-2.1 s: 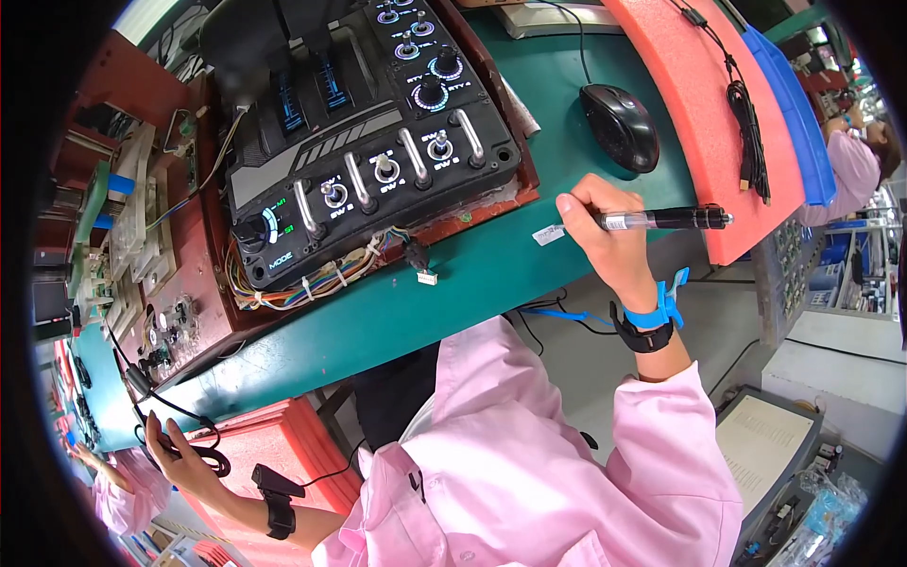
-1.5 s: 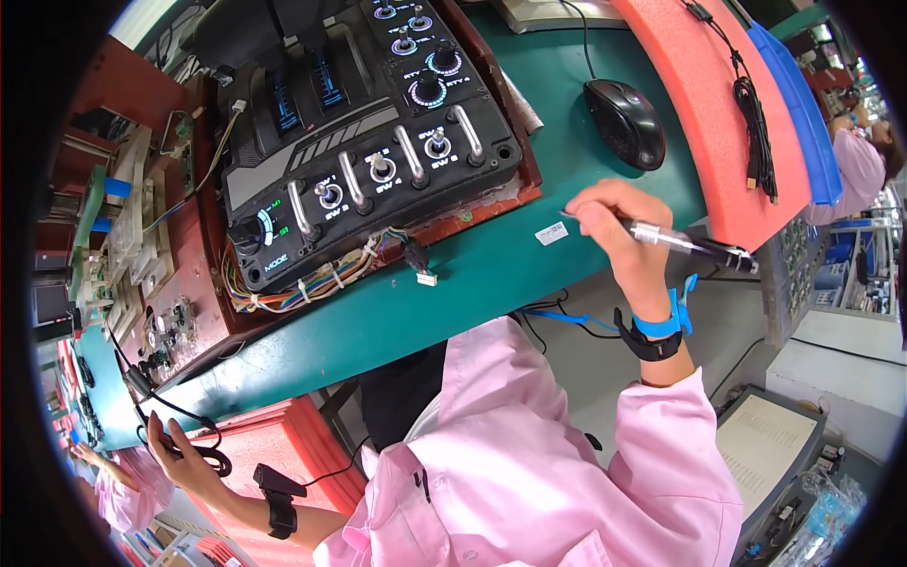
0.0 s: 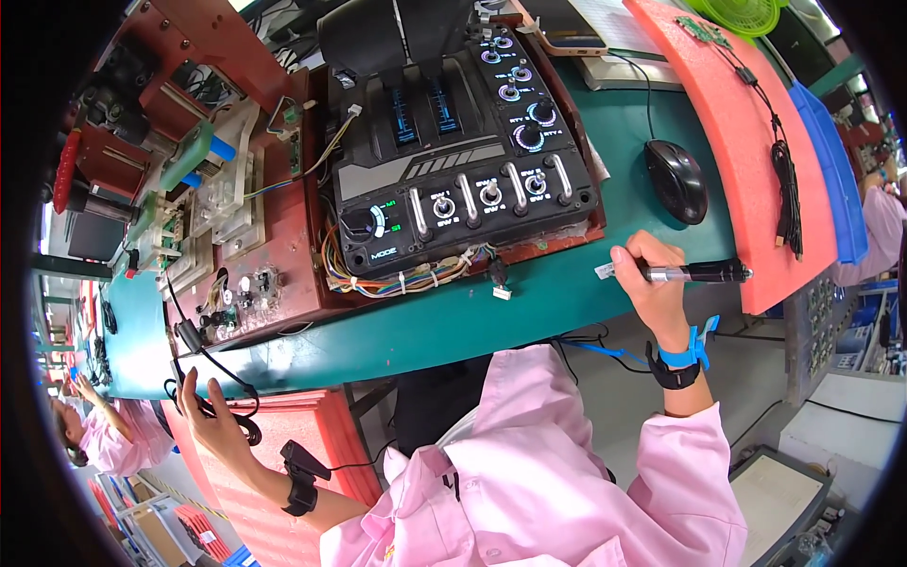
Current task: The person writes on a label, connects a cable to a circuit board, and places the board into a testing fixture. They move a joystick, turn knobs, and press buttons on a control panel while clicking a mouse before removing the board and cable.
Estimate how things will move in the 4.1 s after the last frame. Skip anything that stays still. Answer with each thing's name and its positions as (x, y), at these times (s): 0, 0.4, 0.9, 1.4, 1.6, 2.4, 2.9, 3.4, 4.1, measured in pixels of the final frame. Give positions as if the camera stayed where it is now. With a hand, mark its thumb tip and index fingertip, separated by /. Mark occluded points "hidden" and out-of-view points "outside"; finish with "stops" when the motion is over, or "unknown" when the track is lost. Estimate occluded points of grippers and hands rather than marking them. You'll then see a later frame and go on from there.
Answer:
black and clear pen: (687, 272) (689, 269) (692, 264) (701, 269) (697, 268) (703, 272) (770, 179) (789, 25) hidden
left hand: (207, 382)/(192, 372) (204, 379)/(188, 369) (202, 380)/(185, 368) (201, 380)/(185, 368) (202, 381)/(186, 370) (193, 438)/(186, 425) (375, 334)/(376, 331) (394, 321)/(392, 322) (397, 336)/(387, 334)

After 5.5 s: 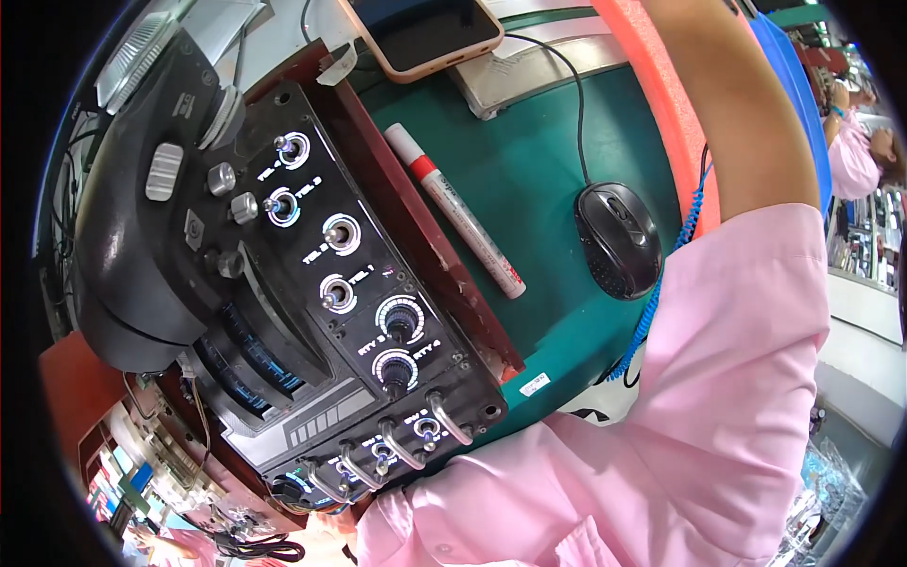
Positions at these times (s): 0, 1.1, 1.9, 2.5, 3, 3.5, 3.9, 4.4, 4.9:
black and clear pen: hidden outside (766, 175) outside outside stops
small white label: (534, 384) (534, 384) (534, 384) (534, 384) (534, 384) (534, 384) (532, 371) (444, 450) (370, 504)
left hand: (409, 533)/(397, 529) (375, 455)/(368, 453) (353, 448)/(348, 460) (355, 447)/(351, 462) (390, 457)/(372, 466) (315, 526)/(312, 521) outside/(280, 566) (243, 544)/(236, 545) (237, 529)/(245, 533)
right hand: outside outside (649, 61)/(637, 29) outside outside (592, 393)/(592, 382) (539, 361)/(551, 357) (540, 340)/(553, 340) (454, 476)/(460, 471)

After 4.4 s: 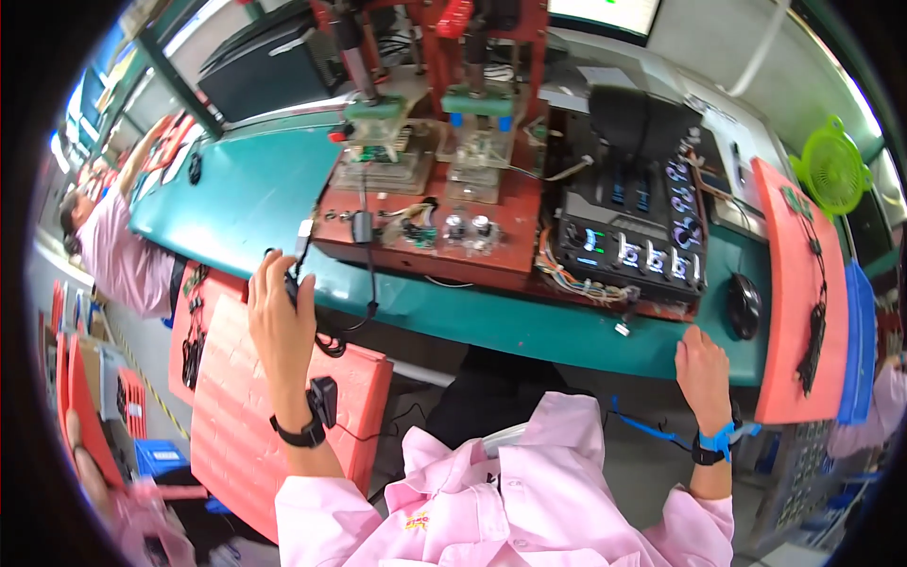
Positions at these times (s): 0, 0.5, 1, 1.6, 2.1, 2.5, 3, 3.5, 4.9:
small white label: (614, 348) (522, 347) (414, 340) (438, 345) (445, 376) (403, 365) (422, 372) (449, 419) (449, 340)
green circuit board with black USB cable: (368, 153) (371, 153) (384, 153) (370, 146) (371, 142) (361, 140) (396, 140) (352, 162) (441, 305)
red-handled toggle clamp lever: (410, 6) (410, 6) (410, 6) outside outside stops
left hand: (304, 276)/(293, 268) (307, 272)/(297, 287) (305, 288)/(285, 247) unknown
right hand: (682, 345)/(690, 346) (620, 358)/(619, 364) (423, 331)/(426, 336) (450, 330)/(449, 336) (455, 366)/(458, 370) (438, 347)/(441, 352) (450, 356)/(459, 359) (472, 403)/(470, 399) (466, 344)/(461, 299)

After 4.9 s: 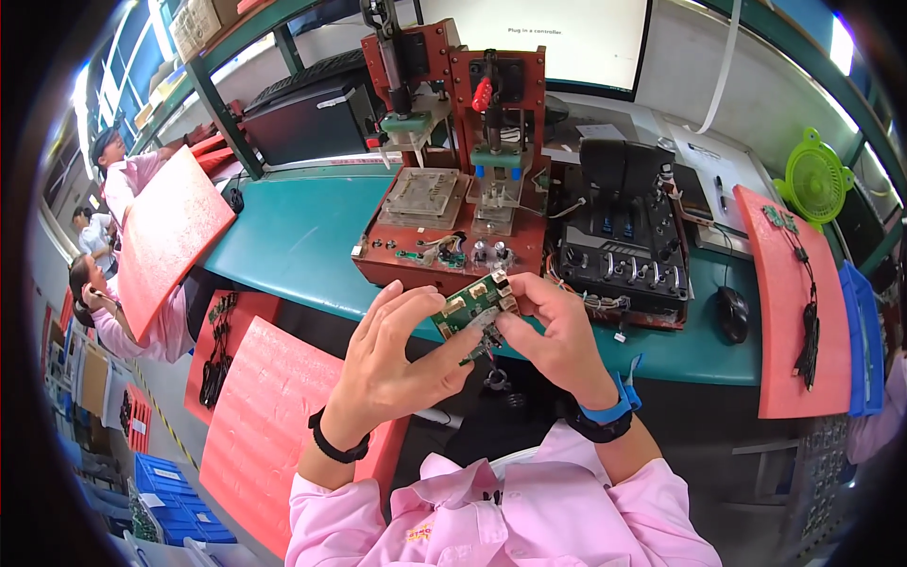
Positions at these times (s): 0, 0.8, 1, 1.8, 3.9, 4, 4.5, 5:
green circuit board with black USB cable: (475, 305) outside (125, 57) outside hidden hidden hidden hidden
left hand: (461, 357)/(475, 335) (172, 70)/(154, 11) (149, 109)/(129, 67) outside unknown
right hand: (495, 325)/(491, 296) (428, 484)/(388, 445) (532, 406)/(523, 369) outside (850, 76)/(830, 68) (851, 151)/(836, 145) (759, 265)/(744, 235) (687, 395)/(678, 365)

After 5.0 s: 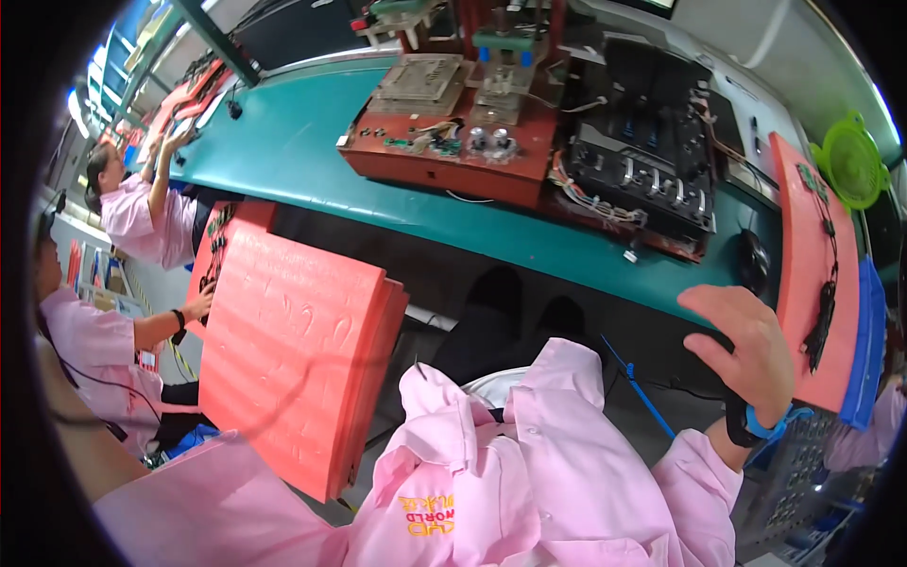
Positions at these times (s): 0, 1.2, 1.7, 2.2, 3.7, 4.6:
green circuit board with black USB cable: (808, 177) (812, 185) (824, 171) (346, 193) (434, 75) (424, 87)
left hand: (823, 159)/(758, 74) (519, 233)/(505, 240) (536, 250)/(537, 238) (323, 233)/(272, 183) (398, 84)/(421, 62) (389, 87)/(415, 70)
right hand: (701, 341)/(698, 302) (834, 265)/(837, 274) (891, 346)/(887, 316) (466, 355)/(456, 343) (384, 244)/(379, 202) (399, 246)/(388, 209)

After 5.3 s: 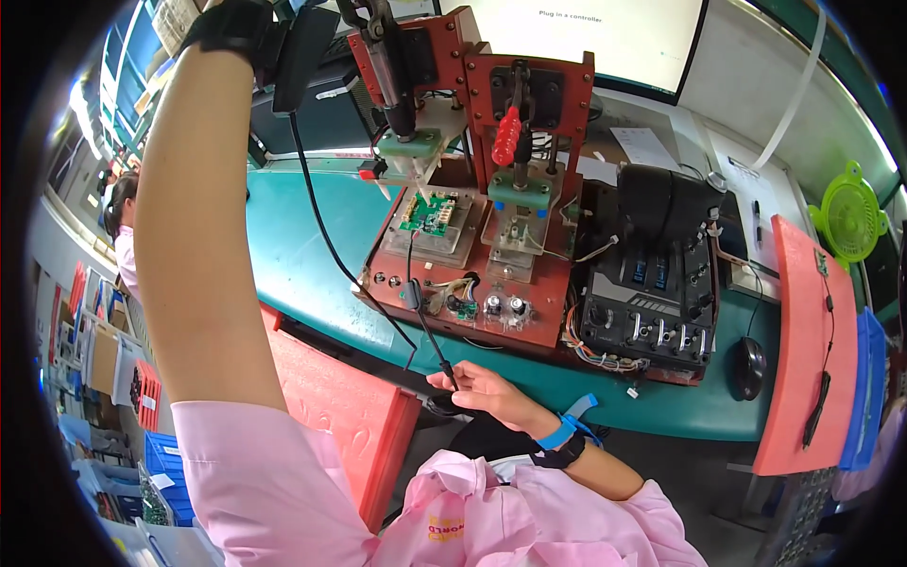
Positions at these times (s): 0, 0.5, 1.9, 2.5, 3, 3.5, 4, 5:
red-handled toggle clamp lever: (354, 7) (288, 40) hidden hidden hidden hidden hidden hidden
left hand: outside (320, 21)/outside (359, 416)/(348, 393) (388, 403)/(377, 390) (370, 375)/(371, 366) (352, 330)/(362, 331) (340, 301)/(354, 314) (378, 265)/(375, 259)
right hand: (454, 395)/(447, 388) (447, 416)/(442, 406) (426, 454)/(416, 419) (420, 438)/(410, 428) (422, 426)/(418, 402) (434, 372)/(441, 363) (427, 379)/(434, 374) (518, 332)/(537, 326)

